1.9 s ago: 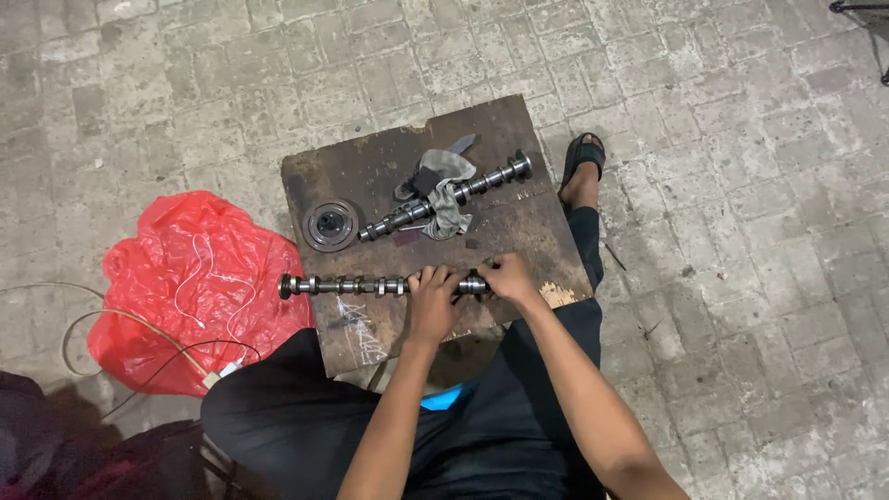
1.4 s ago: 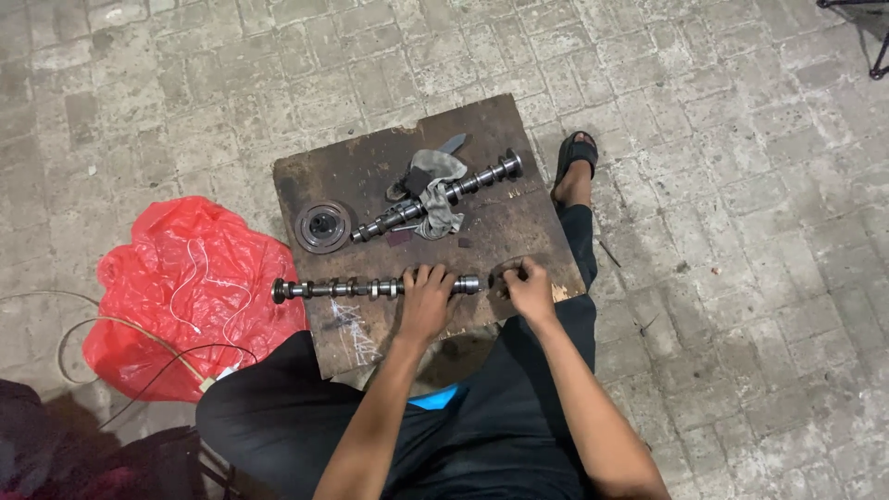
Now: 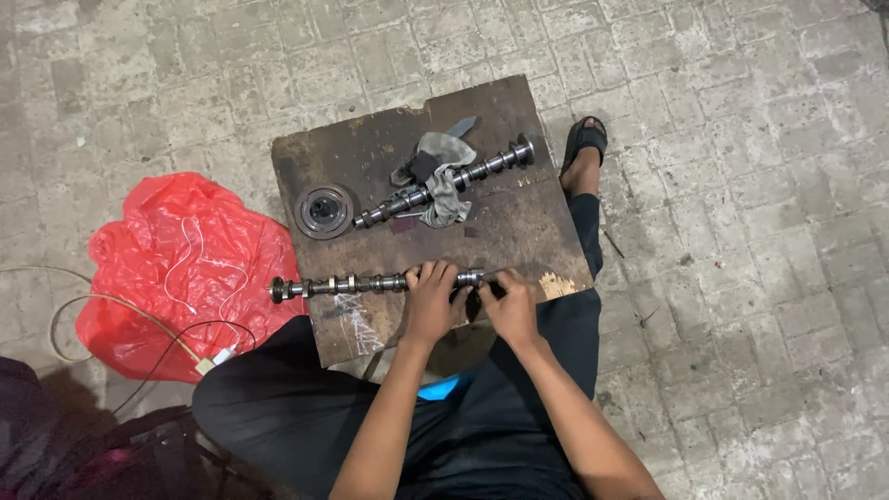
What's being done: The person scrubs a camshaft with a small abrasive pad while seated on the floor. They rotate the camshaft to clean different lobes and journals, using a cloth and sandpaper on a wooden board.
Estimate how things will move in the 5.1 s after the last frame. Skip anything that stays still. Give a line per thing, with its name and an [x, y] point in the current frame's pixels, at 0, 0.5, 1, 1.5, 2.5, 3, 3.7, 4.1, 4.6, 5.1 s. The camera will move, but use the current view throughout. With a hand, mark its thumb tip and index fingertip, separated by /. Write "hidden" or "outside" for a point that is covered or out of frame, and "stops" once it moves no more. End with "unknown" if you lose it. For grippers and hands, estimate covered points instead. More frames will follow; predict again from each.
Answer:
small dark abrasive pad: [493, 287] [488, 269] [494, 269] [494, 262] [507, 285] [500, 278] stops
right hand: [486, 282]/[490, 287] [480, 274]/[497, 286] [485, 274]/[483, 279] [491, 263]/[489, 273] [492, 286]/[516, 272] [493, 280]/[491, 281] [475, 269]/[479, 284] [479, 265]/[490, 285] [484, 260]/[485, 277] [483, 268]/[485, 282]

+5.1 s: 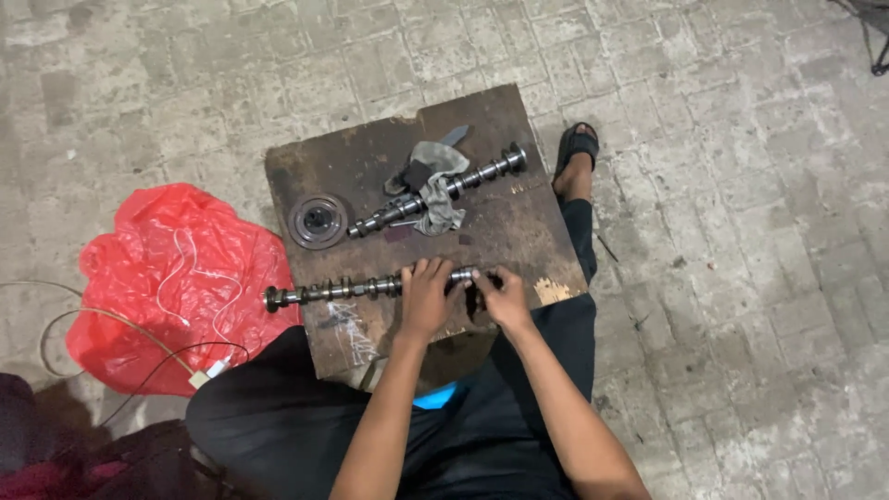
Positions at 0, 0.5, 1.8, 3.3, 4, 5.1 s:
right hand: [477, 273]/[479, 287] [477, 260]/[482, 279] [472, 268]/[478, 277] [487, 285]/[490, 283] [482, 293]/[484, 285] [480, 291]/[481, 285]

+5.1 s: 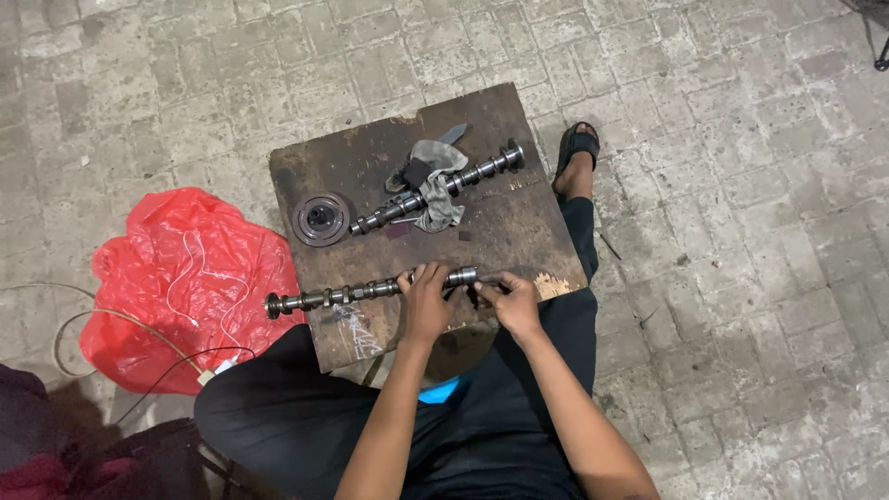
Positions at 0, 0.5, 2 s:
small dark abrasive pad: [493, 285] [488, 271] [486, 264]
right hand: [479, 288]/[480, 282] [471, 270]/[476, 275] [472, 267]/[479, 268]

